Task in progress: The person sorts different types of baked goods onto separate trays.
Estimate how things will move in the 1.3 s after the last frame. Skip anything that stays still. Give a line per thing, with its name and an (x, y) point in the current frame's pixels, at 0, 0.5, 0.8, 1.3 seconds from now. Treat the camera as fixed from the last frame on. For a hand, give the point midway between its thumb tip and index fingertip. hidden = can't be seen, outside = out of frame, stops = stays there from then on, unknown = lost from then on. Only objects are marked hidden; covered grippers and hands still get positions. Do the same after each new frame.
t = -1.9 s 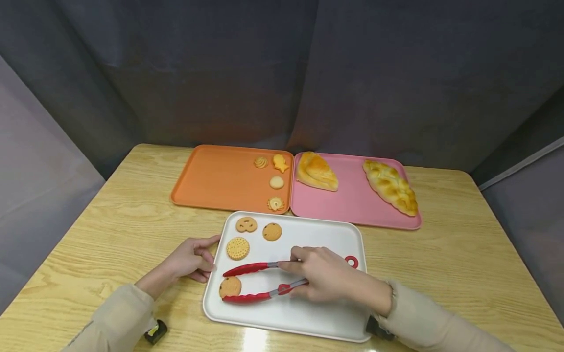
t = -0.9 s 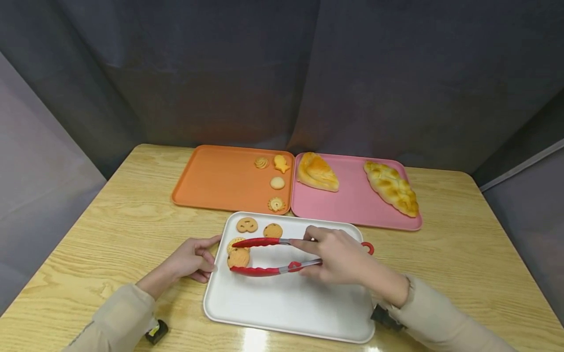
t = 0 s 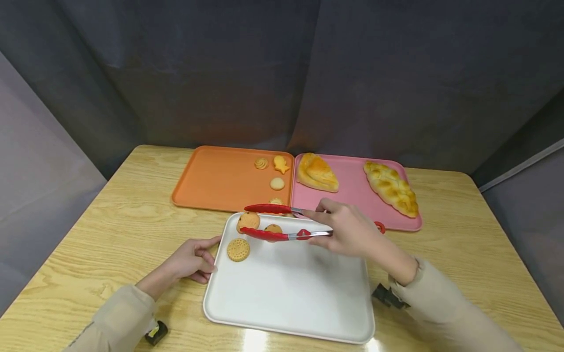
red-tipped metal tongs: (305, 223) (303, 202) (303, 190) (301, 180)
round chocolate chip cookie: (248, 222) (250, 198) (251, 186) (255, 175)
right hand: (312, 228) (311, 207) (311, 197) (309, 184)

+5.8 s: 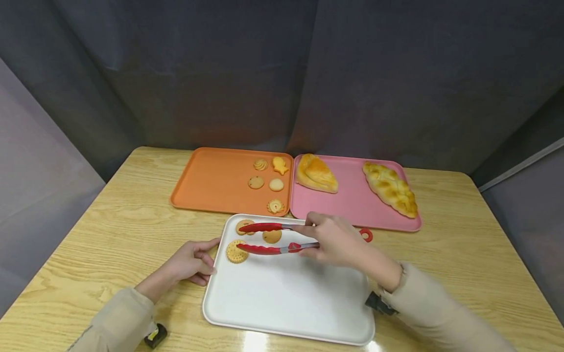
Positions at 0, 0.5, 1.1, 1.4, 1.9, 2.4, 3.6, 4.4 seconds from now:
red-tipped metal tongs: (296, 238) (288, 247) (285, 251) (285, 250) (287, 247) (290, 242) (294, 204) (291, 201)
round yellow patterned biscuit: (237, 251) (237, 251) (237, 251) (237, 253) (238, 250) (239, 244) (246, 200) (251, 199)
right hand: (303, 241) (296, 248) (293, 251) (293, 252) (295, 249) (297, 243) (299, 208) (299, 205)

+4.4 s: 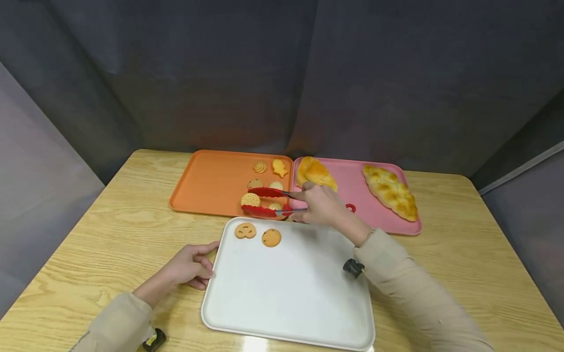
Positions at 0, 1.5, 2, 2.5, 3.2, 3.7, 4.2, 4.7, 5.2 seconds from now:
red-tipped metal tongs: (291, 203) (302, 203) (314, 214) (325, 227) (323, 241) (319, 242) (319, 241) (321, 234) (316, 220)
round chocolate chip cookie: (271, 238) (271, 238) (271, 238) (271, 238) (271, 238) (271, 238) (272, 237) (272, 230) (266, 214)
right hand: (298, 207) (310, 208) (322, 220) (332, 232) (330, 244) (326, 245) (326, 244) (328, 238) (323, 224)

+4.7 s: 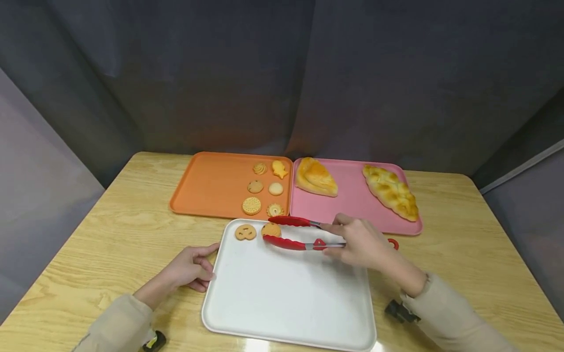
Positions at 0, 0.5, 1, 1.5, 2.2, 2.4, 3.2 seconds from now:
red-tipped metal tongs: (321, 235) (315, 221) (309, 203) (301, 187) (290, 175) (285, 171) (273, 167)
round chocolate chip cookie: (271, 231) (266, 215) (258, 197) (253, 180) (247, 168) (245, 165) (241, 160)
right hand: (328, 239) (323, 225) (316, 208) (309, 191) (298, 178) (294, 175) (282, 169)

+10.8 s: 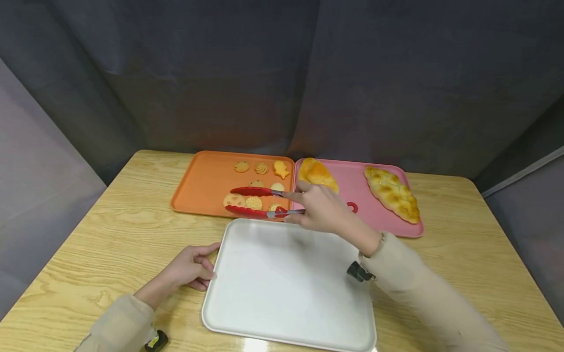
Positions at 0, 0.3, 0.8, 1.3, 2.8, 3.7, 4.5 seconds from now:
red-tipped metal tongs: (283, 203) (279, 195) (274, 183) (270, 180) (267, 184) (291, 189) (333, 219)
pretzel-shaped cookie: (234, 201) (232, 192) (232, 180) (233, 176) (235, 184) stops
right hand: (292, 208) (287, 199) (283, 188) (279, 184) (276, 188) (300, 193) (341, 224)

